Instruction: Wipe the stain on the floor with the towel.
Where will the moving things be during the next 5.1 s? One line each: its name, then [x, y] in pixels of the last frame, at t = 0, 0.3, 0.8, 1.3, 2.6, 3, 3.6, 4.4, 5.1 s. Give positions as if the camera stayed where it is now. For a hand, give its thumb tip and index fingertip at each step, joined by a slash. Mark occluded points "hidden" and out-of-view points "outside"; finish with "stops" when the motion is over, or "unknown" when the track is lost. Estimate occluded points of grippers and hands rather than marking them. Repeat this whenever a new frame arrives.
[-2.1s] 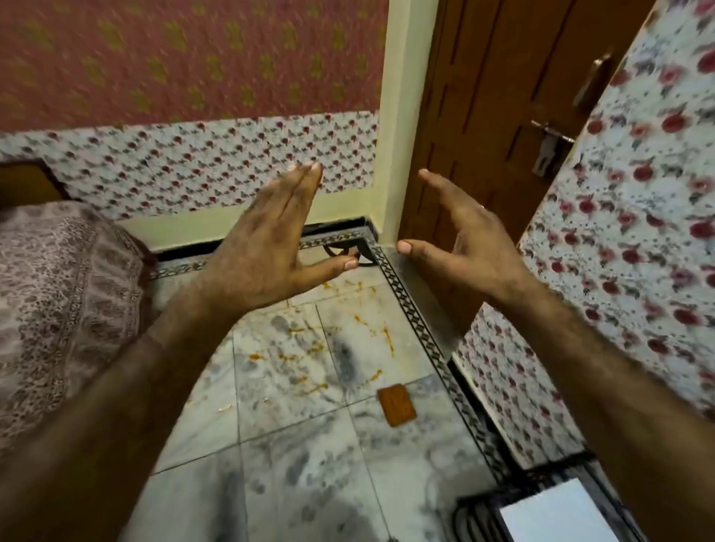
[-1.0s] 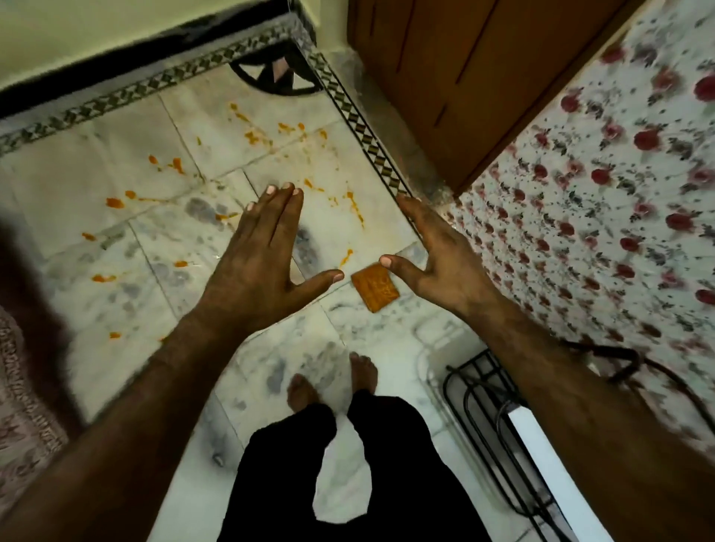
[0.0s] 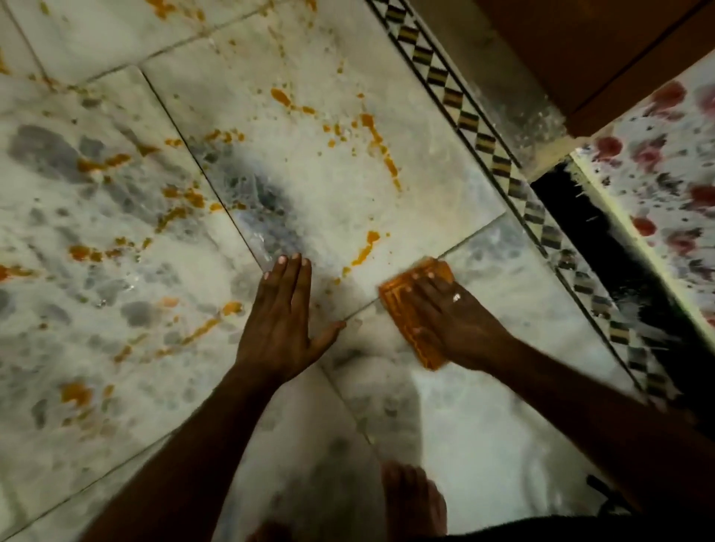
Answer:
orange folded towel: [429, 312] [429, 314] [334, 294] [435, 278] [430, 203] [361, 209] [278, 297] [225, 265] [182, 310]
left hand: [340, 319]/[300, 263] [328, 322]/[293, 273] [296, 304]/[262, 265] [322, 293]/[292, 261] [329, 275]/[299, 247] [320, 280]/[297, 251] [261, 368]/[225, 352] [200, 402]/[160, 391] [163, 417]/[122, 413]
right hand: [418, 325]/[416, 291] [410, 331]/[411, 292] [314, 321]/[303, 285] [411, 284]/[429, 253] [409, 203]/[426, 177] [341, 221]/[340, 189] [264, 321]/[248, 289] [211, 288]/[194, 255] [172, 339]/[147, 307]

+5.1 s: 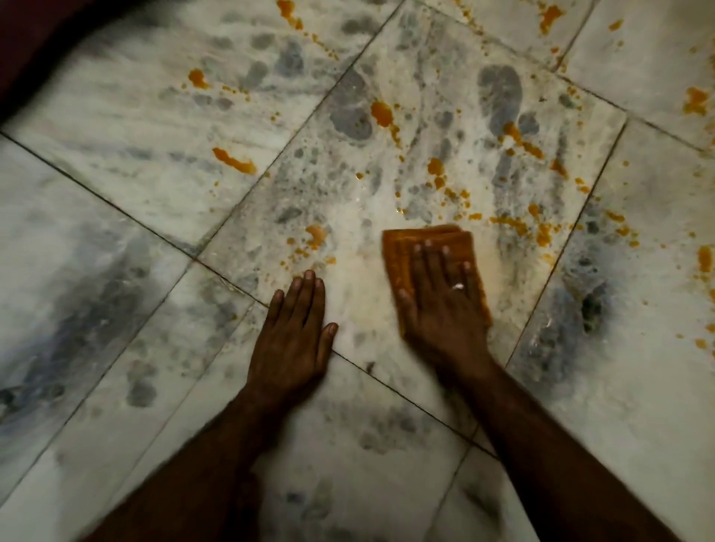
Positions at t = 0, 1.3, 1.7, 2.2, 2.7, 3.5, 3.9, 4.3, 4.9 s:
orange folded towel: [436, 284] [309, 227] [283, 348] [370, 248] [286, 199] [299, 145] [261, 180] [308, 173] [283, 151]
left hand: [329, 323]/[315, 282] [203, 292]/[187, 260] [193, 297]/[180, 259] [216, 285]/[188, 257] [225, 278]/[191, 251] [179, 193]/[155, 174] [178, 182]/[152, 162] [152, 154]/[126, 139] [152, 153]/[124, 138]
right hand: [405, 291]/[421, 251] [282, 244]/[286, 208] [261, 384]/[249, 339] [342, 264]/[357, 224] [265, 225]/[257, 182] [276, 153]/[282, 117] [234, 197]/[233, 158] [283, 188]/[300, 156] [259, 165]/[279, 133]

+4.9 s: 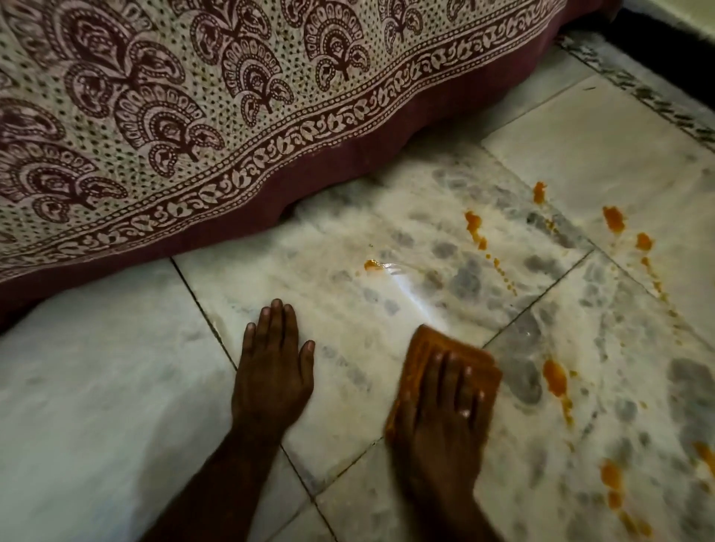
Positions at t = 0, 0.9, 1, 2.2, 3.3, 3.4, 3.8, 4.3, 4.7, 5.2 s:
orange folded towel: [442, 393] [386, 314] [430, 293] [560, 410] outside outside outside outside outside outside
left hand: [306, 343]/[283, 309] [305, 344]/[281, 310] [305, 344]/[282, 311] [455, 418]/[443, 370] [538, 487]/[523, 429] [542, 487]/[526, 428] [554, 498]/[529, 434] outside outside outside
right hand: [413, 399]/[440, 363] [356, 317]/[372, 280] [405, 293]/[422, 263] [535, 402]/[560, 373] outside outside outside outside outside outside

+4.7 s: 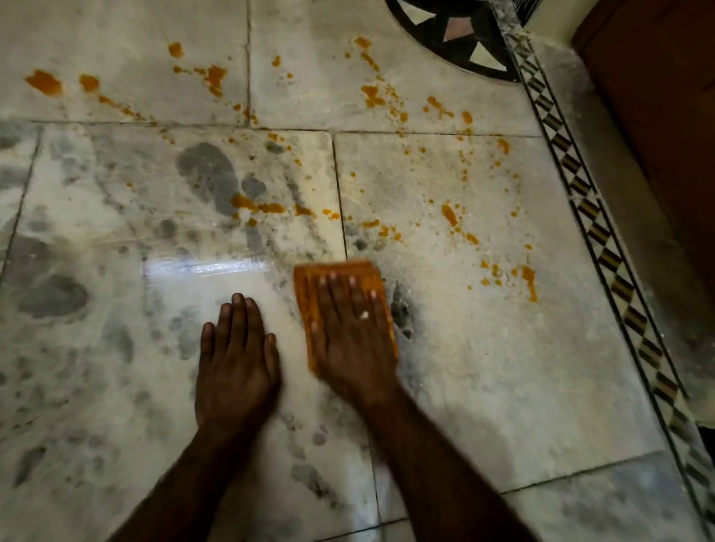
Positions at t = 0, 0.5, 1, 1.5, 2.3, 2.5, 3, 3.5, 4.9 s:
orange folded towel: [345, 316] [455, 389] [550, 340] [561, 302] [466, 315] [490, 298] [491, 298] [495, 292] [505, 274]
left hand: [267, 339]/[243, 303] [378, 315]/[362, 283] [388, 314]/[376, 278] [388, 314]/[376, 276] [386, 314]/[375, 276] [385, 313]/[375, 274] [390, 312]/[377, 275] [392, 310]/[377, 274] [455, 295]/[433, 258]
right hand: [320, 321]/[329, 281] [429, 388]/[454, 352] [529, 337]/[550, 314] [540, 292]/[557, 273] [439, 316]/[457, 284] [463, 295]/[482, 269] [463, 312]/[478, 281] [500, 334]/[484, 271] [503, 297]/[488, 289]

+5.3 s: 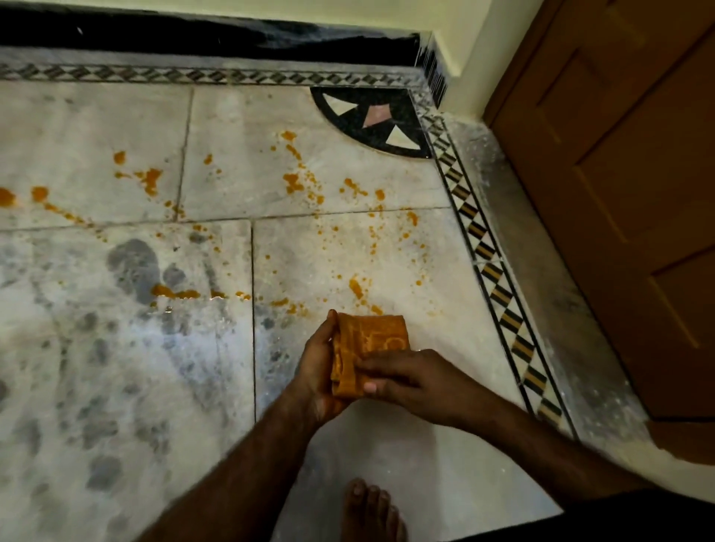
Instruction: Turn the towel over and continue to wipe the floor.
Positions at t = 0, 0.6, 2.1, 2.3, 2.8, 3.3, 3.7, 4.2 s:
orange folded towel: [371, 355] [345, 319] [402, 345] [399, 341] [398, 372] [384, 363] stops
left hand: [340, 312]/[386, 336] [289, 277]/[351, 296] [375, 341]/[363, 262] [365, 337]/[372, 295] [370, 364]/[369, 358] [326, 339]/[324, 323] [356, 378]/[352, 372] [304, 362]/[282, 329]
right hand: [369, 383]/[357, 360] [373, 314]/[374, 304] [432, 341]/[428, 299] [427, 345]/[426, 304] [427, 375]/[426, 364] [400, 337]/[400, 327] [366, 375]/[371, 328] [361, 363]/[376, 326]

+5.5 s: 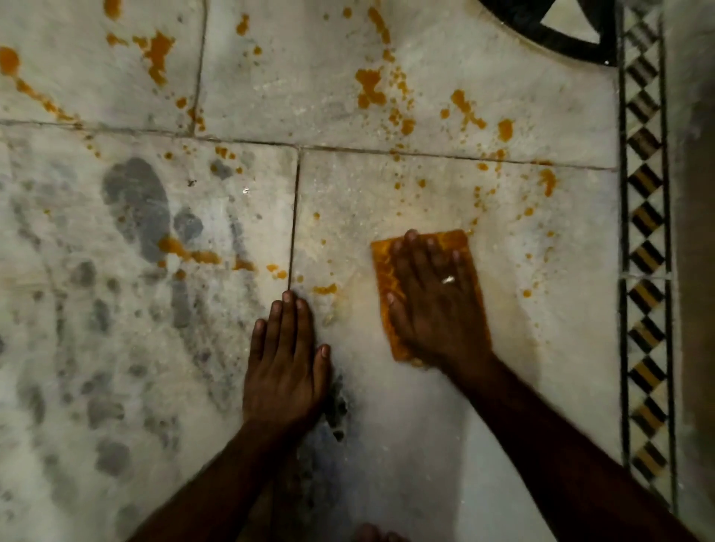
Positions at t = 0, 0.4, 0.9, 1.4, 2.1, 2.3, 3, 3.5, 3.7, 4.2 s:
orange folded towel: [431, 297] [457, 376] [528, 357] [475, 277] [392, 292] [301, 324] [223, 288] [257, 306] [176, 248] [180, 273]
left hand: [319, 347]/[295, 303] [320, 348]/[296, 304] [319, 348]/[293, 305] [310, 344]/[282, 303] [246, 339]/[207, 305] [210, 334]/[163, 304] [170, 326]/[124, 298] [152, 327]/[109, 302] [148, 330]/[111, 304] [148, 330]/[115, 306]
right hand: [395, 293]/[404, 244] [427, 361]/[451, 319] [507, 334]/[545, 307] [449, 265]/[474, 224] [364, 289]/[383, 242] [264, 337]/[258, 286] [188, 307]/[168, 260] [229, 329]/[210, 286] [142, 267]/[116, 224] [149, 288]/[134, 239]

